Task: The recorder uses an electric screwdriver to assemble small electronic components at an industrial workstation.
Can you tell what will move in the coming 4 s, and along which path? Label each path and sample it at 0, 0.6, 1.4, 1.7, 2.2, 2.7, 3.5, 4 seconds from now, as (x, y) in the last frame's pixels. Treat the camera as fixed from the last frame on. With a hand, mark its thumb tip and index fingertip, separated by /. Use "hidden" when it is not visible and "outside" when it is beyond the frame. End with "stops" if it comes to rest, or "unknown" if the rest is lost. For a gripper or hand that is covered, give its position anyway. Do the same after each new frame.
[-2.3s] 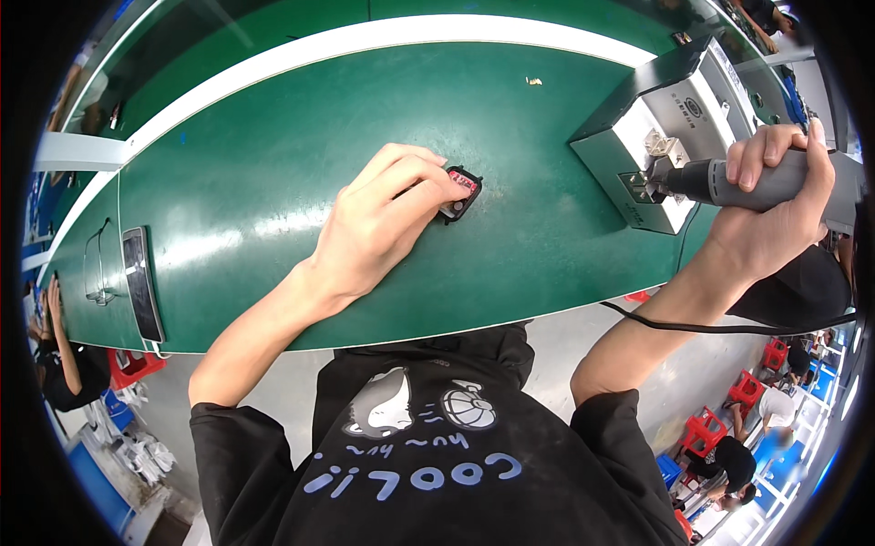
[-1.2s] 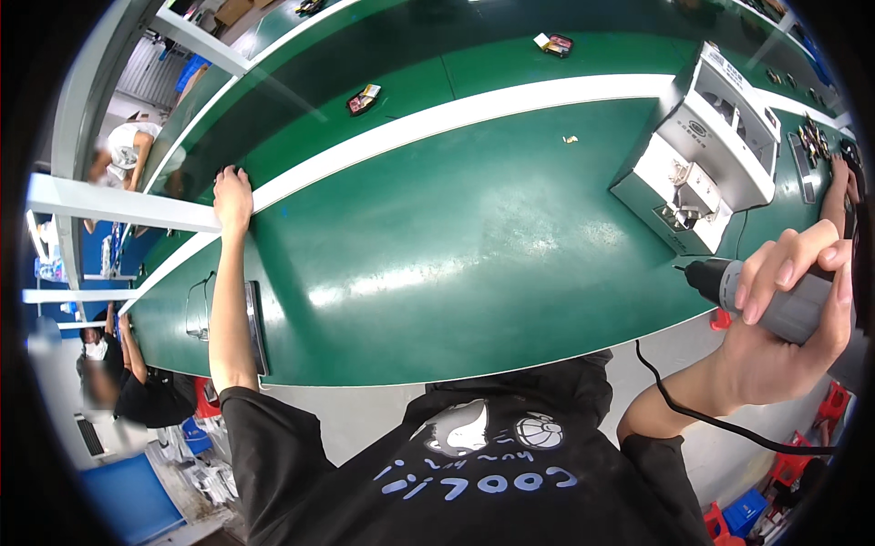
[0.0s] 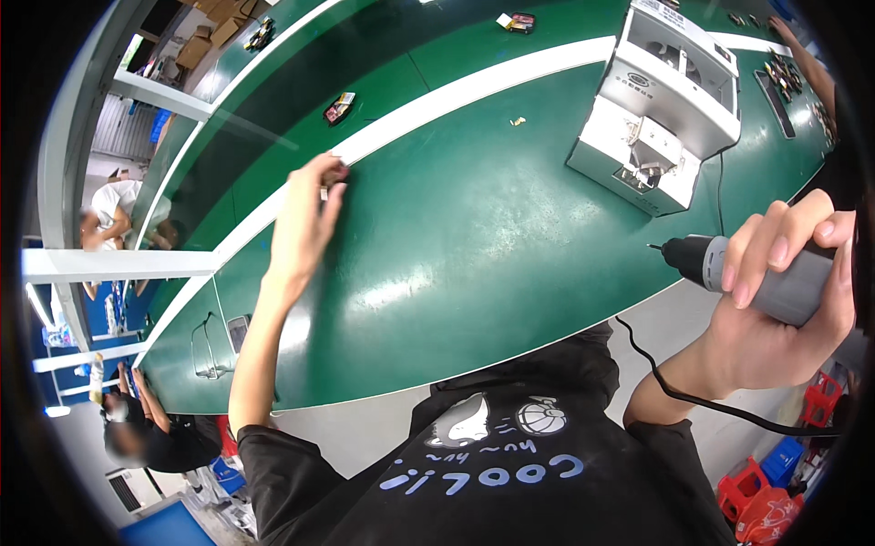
gray electric screwdriver: (772, 277) (753, 287) (678, 275) (668, 273) (659, 265) (654, 258) (654, 260) hidden
black smartwatch casing: (335, 175) (535, 260) (536, 271) (536, 270) (540, 269) (543, 268) (544, 268) (537, 271)
left hand: (341, 191)/(338, 165) (516, 290)/(536, 263) (523, 291)/(529, 280) (522, 290)/(528, 280) (526, 288)/(533, 279) (529, 289)/(532, 282) (530, 291)/(532, 285) (527, 288)/(523, 285)
right hand: (840, 276)/(819, 238) (845, 292)/(810, 248) (781, 254)/(703, 223) (747, 242)/(676, 225) (712, 226)/(656, 217) (699, 221)/(652, 216) (709, 226)/(658, 213) unknown

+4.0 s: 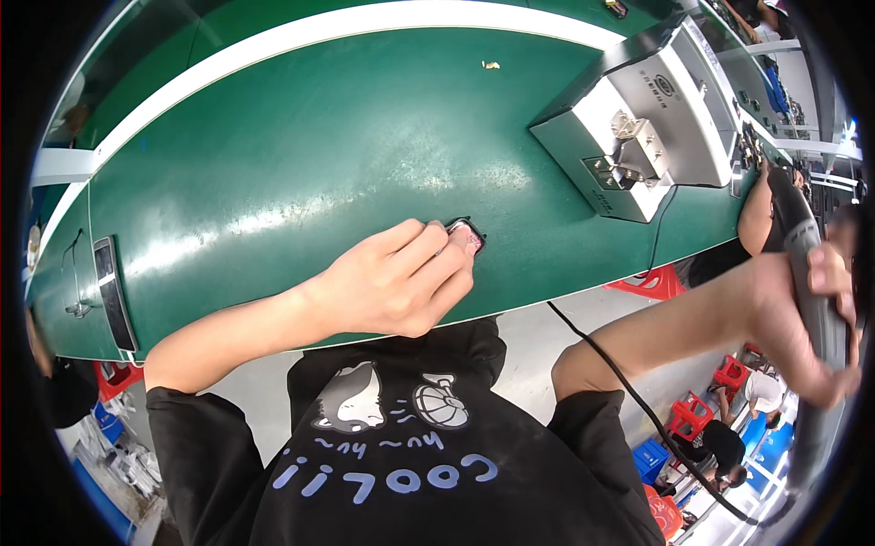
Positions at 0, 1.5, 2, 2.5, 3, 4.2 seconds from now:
gray electric screwdriver: (818, 307) (747, 196) (646, 267) (641, 267) (646, 264) (754, 179)
left hand: (447, 253)/(445, 249) (445, 251)/(438, 255) (440, 261)/(451, 251) (445, 255)/(451, 251) (447, 257)/(455, 250) (450, 250)/(457, 236)
right hand: (844, 357)/(839, 286) (808, 165)/(770, 146) (702, 232)/(656, 215) (686, 221)/(661, 221) (687, 225)/(644, 222) (815, 150)/(779, 135)

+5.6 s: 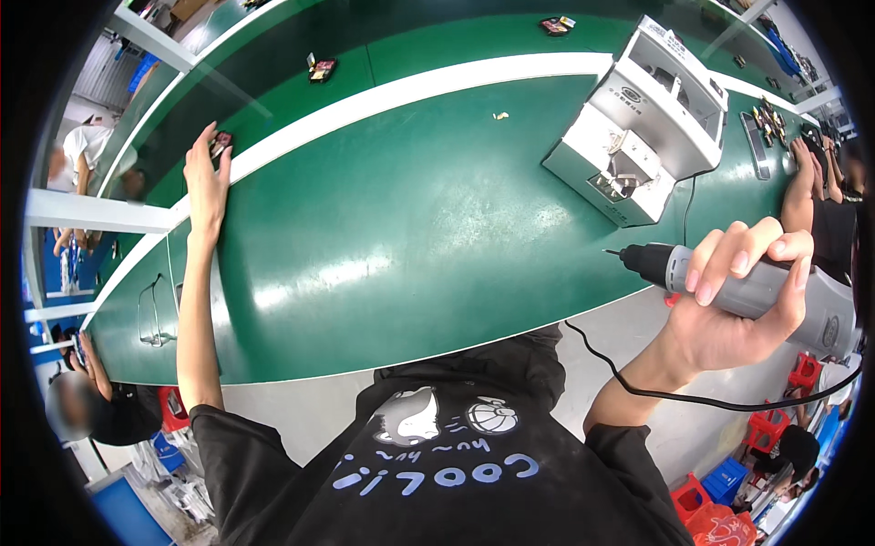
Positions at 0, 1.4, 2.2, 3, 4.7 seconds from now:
gray electric screwdriver: (745, 287) (686, 270) (647, 226) (613, 193) (726, 138)
black smartwatch casing: (220, 145) (482, 237) (476, 229) stops
left hand: (226, 152)/(214, 128) (470, 252)/(489, 228) (478, 258)/(485, 243) (479, 268)/(484, 244) (467, 240)/(483, 227)
right hand: (803, 277)/(775, 253) (759, 250)/(714, 228) (729, 195)/(672, 173) (656, 143)/(616, 141) (768, 83)/(731, 86)

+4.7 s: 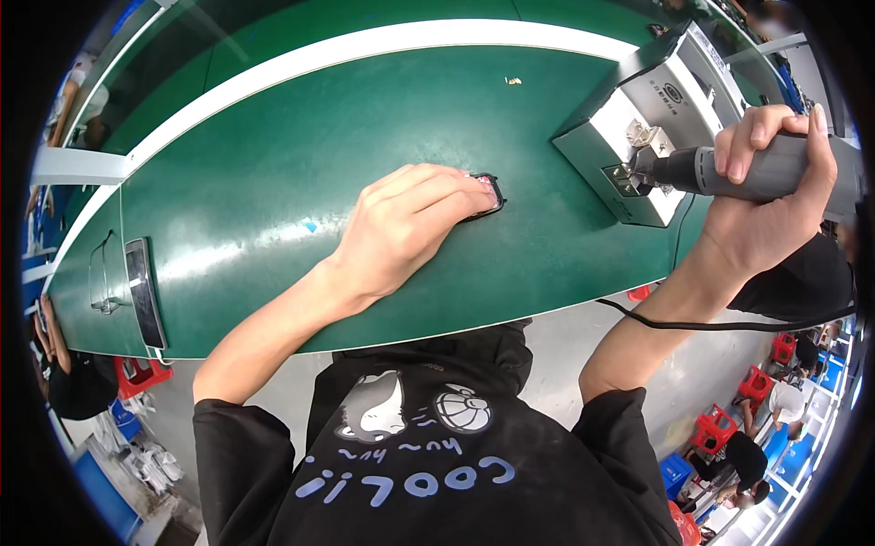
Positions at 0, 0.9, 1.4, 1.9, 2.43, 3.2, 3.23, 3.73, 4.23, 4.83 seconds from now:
gray electric screwdriver: (768, 169) (714, 275) (706, 274) (723, 271) (717, 298) (698, 271) (692, 270) (590, 222) (548, 209) (532, 203)
black smartwatch casing: (483, 194) outside stops
black smartwatch casing: hidden hidden hidden hidden (89, 207) (416, 216) stops
left hand: (460, 211)/(483, 199) (260, 69)/(249, 40) (163, 145)/(162, 138) (92, 186)/(85, 177) (92, 213)/(83, 200) (397, 252)/(411, 217) (397, 252)/(413, 217) (403, 252)/(410, 235) stops
right hand: (819, 137)/(787, 125) (791, 293)/(765, 257) (775, 287)/(751, 264) (792, 297)/(768, 278) (800, 333)/(774, 303) (802, 302)/(768, 261) (800, 296)/(765, 254) (721, 197)/(633, 158) (666, 166)/(569, 134) (641, 158)/(545, 131)

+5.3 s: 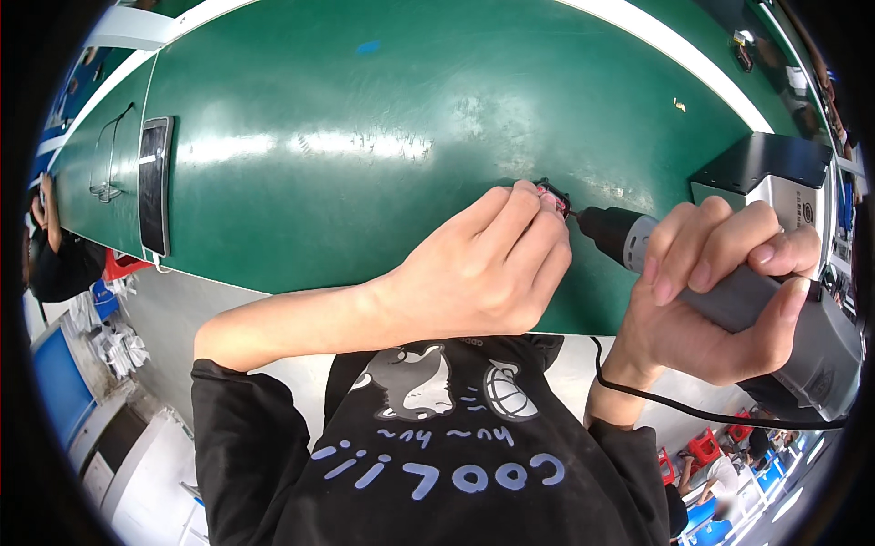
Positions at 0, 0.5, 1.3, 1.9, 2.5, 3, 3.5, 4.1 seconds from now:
gray electric screwdriver: (731, 289) (734, 348) (714, 323) (823, 319) (813, 298) (827, 293) (840, 322) (836, 315)
black smartwatch casing: (550, 199) (548, 197) (547, 132) (551, 137) (541, 136) (568, 138) outside outside
left hand: (530, 235)/(543, 218) (527, 238)/(540, 215) (523, 143)/(525, 104) (508, 154)/(504, 93) (526, 152)/(525, 96) (533, 144)/(548, 90) outside outside
right hand: (804, 299)/(767, 258) (797, 399)/(793, 337) (774, 343)/(758, 312) unknown

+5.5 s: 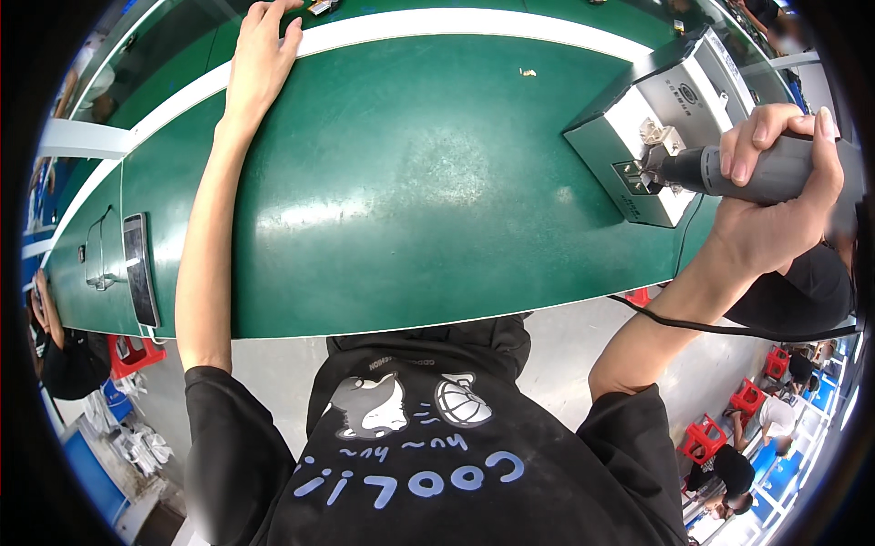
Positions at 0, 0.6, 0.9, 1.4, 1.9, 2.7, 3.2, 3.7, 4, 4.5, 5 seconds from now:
gray electric screwdriver: (768, 169) (758, 182) (759, 218) (751, 221) (742, 224) (731, 249) (673, 212) (642, 216) (627, 212) (614, 208) (599, 192)
black smartwatch casing: hidden hidden (68, 157) (72, 181) (79, 212) (440, 200) (439, 201) (440, 204) (438, 202) (439, 203) (435, 195)
left hand: (301, 19)/(303, 0) (321, 39)/(321, 18) (187, 130)/(183, 132) (120, 132)/(110, 129) (128, 201)/(112, 182) (434, 234)/(455, 206) (435, 232)/(443, 209) (435, 237)/(445, 218) (437, 240)/(448, 216) (437, 241)/(451, 216) (442, 242)/(445, 222)
right hand: (827, 140)/(789, 121) (790, 144)/(766, 138) (795, 180)/(772, 174) (844, 206)/(808, 180) (855, 215)/(814, 172) (802, 232)/(756, 189) (721, 158)/(684, 136) (708, 180)/(649, 152) (685, 177)/(628, 149) (623, 164)/(616, 151) (642, 152)/(617, 147)

